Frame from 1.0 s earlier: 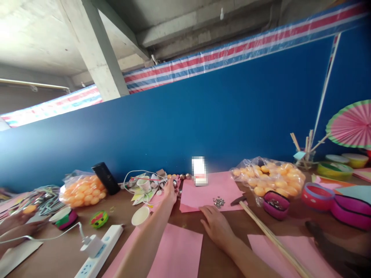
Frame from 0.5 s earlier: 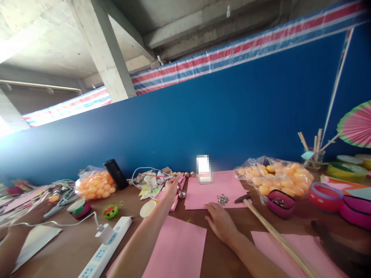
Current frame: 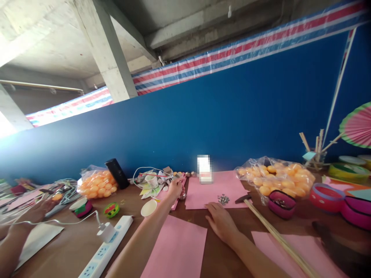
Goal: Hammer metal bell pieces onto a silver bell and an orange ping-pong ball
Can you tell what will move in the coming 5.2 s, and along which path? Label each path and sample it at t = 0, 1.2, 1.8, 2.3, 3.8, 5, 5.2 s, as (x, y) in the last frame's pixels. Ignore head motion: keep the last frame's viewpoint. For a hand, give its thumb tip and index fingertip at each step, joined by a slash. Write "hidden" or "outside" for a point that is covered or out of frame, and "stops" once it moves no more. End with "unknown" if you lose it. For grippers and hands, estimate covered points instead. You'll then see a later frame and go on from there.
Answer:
silver studded bell ball: (183, 196) (204, 212) (206, 211) (205, 215) (205, 203) (192, 180) (194, 178)
silver studded bell ball: hidden (210, 200) (224, 201) (213, 199) (220, 199) (189, 182) hidden
left hand: (183, 182)/(185, 179) (200, 194)/(207, 196) (205, 199)/(209, 206) (207, 202)/(210, 198) (201, 199)/(207, 194) (196, 181)/(195, 178) (194, 180)/(195, 175)
right hand: (210, 216)/(204, 207) (214, 206)/(212, 194) (218, 197)/(218, 203) (214, 203)/(215, 190) (221, 195)/(219, 194) (213, 205)/(217, 189) (213, 205)/(216, 189)

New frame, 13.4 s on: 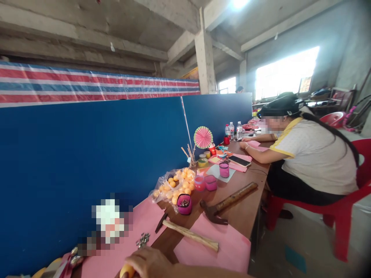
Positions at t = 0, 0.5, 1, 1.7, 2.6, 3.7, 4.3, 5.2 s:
orange ping-pong ball: (127, 271) (128, 273) (129, 274) (128, 267) outside (131, 277) (129, 277) (126, 272)
right hand: outside/(124, 267) outside/(124, 267) outside/(123, 267) (135, 273)/(129, 257) (150, 246)/(141, 246) (154, 241)/(151, 245) (151, 239)/(149, 240) (134, 266)/(134, 268)

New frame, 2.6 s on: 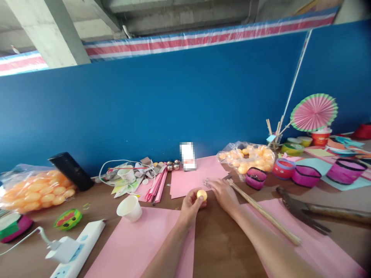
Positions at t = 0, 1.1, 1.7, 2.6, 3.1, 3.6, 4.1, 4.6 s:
left hand: (203, 195)/(202, 189) (206, 198)/(202, 188) (202, 194)/(200, 187) (198, 194)/(196, 184) (198, 192)/(195, 183) (197, 192)/(196, 184) (197, 191)/(196, 187) (199, 193)/(196, 188)
right hand: (215, 187)/(207, 183) (218, 186)/(214, 187) (217, 183)/(215, 182) (206, 190)/(205, 192) (205, 191)/(205, 193) (205, 192)/(205, 194) stops

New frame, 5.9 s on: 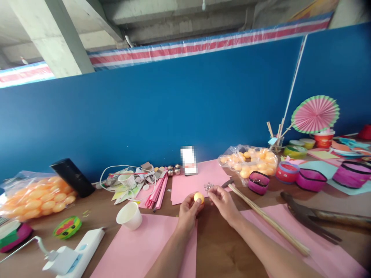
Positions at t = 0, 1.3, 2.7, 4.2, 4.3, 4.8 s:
left hand: (200, 198)/(198, 192) (198, 196)/(196, 191) (203, 201)/(198, 192) (205, 204)/(200, 190) stops
right hand: (210, 192)/(210, 193) (220, 192)/(217, 194) (207, 198)/(207, 198) (206, 200)/(206, 205) stops

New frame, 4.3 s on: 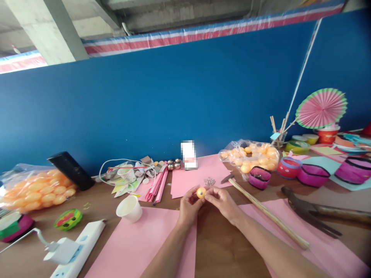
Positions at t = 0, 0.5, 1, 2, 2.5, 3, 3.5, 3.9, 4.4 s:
left hand: (205, 198)/(199, 184) (205, 199)/(199, 185) (205, 199)/(199, 186) (205, 200)/(200, 188) (206, 200)/(201, 188) (201, 194)/(201, 187) (195, 189)/(196, 185) (205, 196)/(198, 185) (204, 195)/(199, 187)
right hand: (206, 194)/(206, 199) (206, 194)/(206, 199) (206, 195)/(206, 199) (207, 196)/(208, 197) (207, 195)/(208, 195) (206, 194)/(207, 193) (220, 184)/(217, 183) (219, 187)/(212, 180) (224, 183)/(217, 177)

